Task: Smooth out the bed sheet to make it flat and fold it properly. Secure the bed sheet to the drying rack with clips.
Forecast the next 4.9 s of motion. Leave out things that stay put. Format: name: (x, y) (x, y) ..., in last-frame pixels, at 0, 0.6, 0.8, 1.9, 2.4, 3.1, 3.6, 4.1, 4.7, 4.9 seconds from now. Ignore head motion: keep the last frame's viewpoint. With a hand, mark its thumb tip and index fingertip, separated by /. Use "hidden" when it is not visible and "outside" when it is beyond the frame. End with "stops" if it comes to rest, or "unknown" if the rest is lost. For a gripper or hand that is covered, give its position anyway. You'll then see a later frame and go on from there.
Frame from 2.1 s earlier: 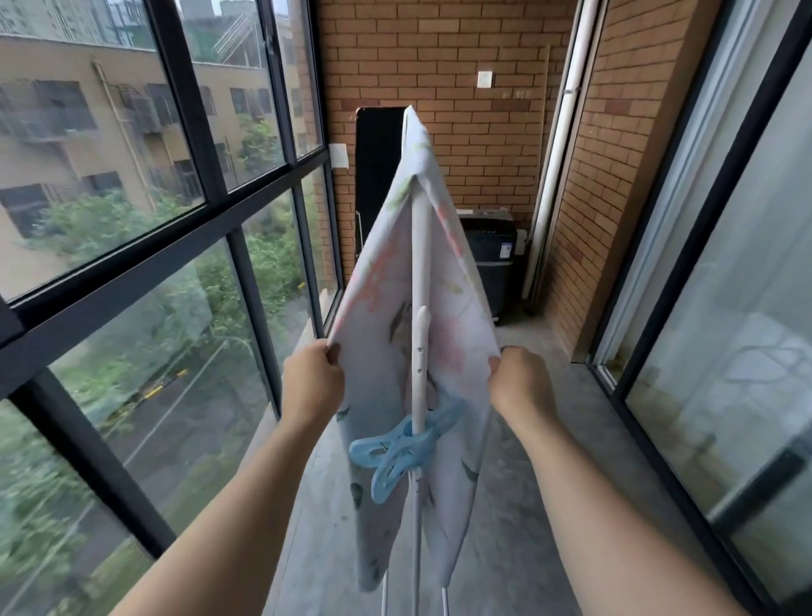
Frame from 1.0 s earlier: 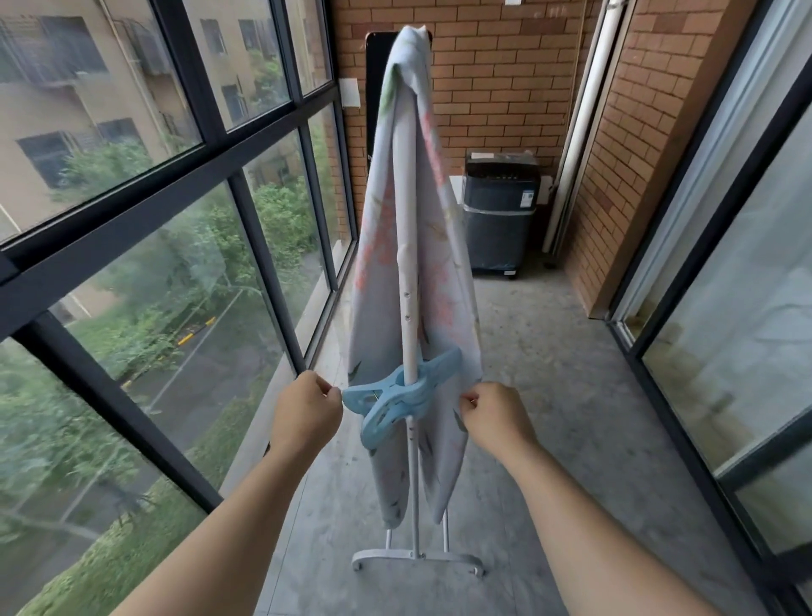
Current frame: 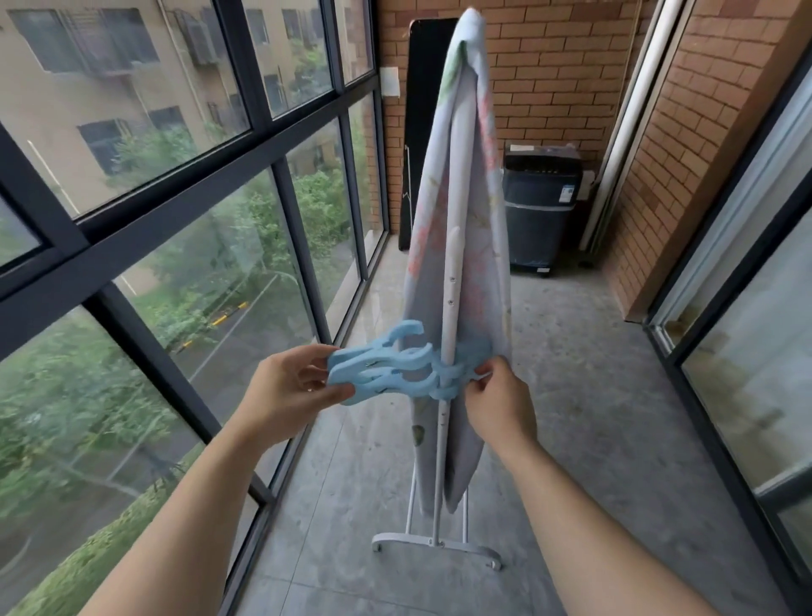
large blue plastic clip: (378, 366) (514, 318) (580, 293) (600, 178) (522, 94) outside outside (451, 28) (453, 12) (453, 12)
left hand: (349, 394)/(349, 360) (498, 381)/(470, 301) (599, 353)/(561, 292) (654, 134)/(633, 98) outside outside/(464, 25) outside/(462, 35) outside/(459, 36) outside/(462, 28) outside
right hand: (478, 381)/(475, 374) (472, 393)/(467, 355) (563, 355)/(541, 325) (663, 137)/(618, 172) (608, 52)/(567, 75) outside outside outside outside outside

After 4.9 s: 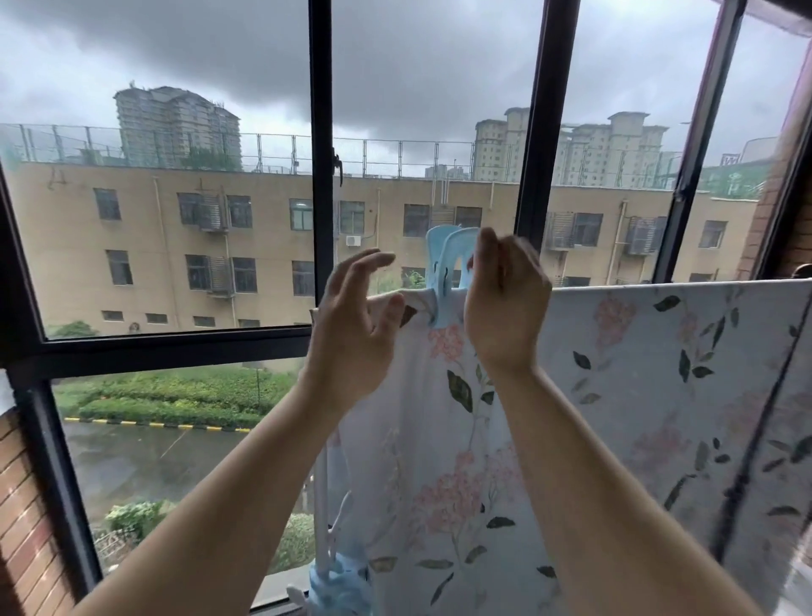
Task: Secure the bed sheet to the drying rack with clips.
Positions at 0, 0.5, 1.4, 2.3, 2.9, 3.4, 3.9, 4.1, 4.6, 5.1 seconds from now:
large blue plastic clip: (340, 588) (340, 588) (339, 609) outside outside outside outside outside outside outside
left hand: (391, 291)/(387, 257) (260, 553)/(276, 549) (304, 566)/(321, 563) (274, 505)/(285, 520) outside outside outside outside outside outside
right hand: (491, 235)/(478, 275) (360, 499)/(365, 551) outside/(363, 594) outside outside outside outside outside outside outside

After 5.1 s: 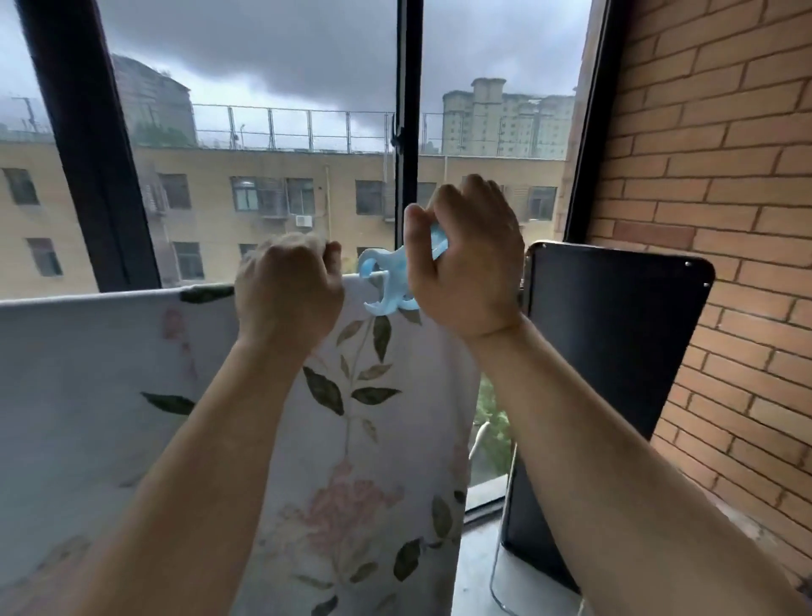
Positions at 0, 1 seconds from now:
left hand: (327, 237)/(317, 264) (332, 254)/(308, 292)
right hand: (430, 206)/(443, 228) (313, 193)/(335, 202)

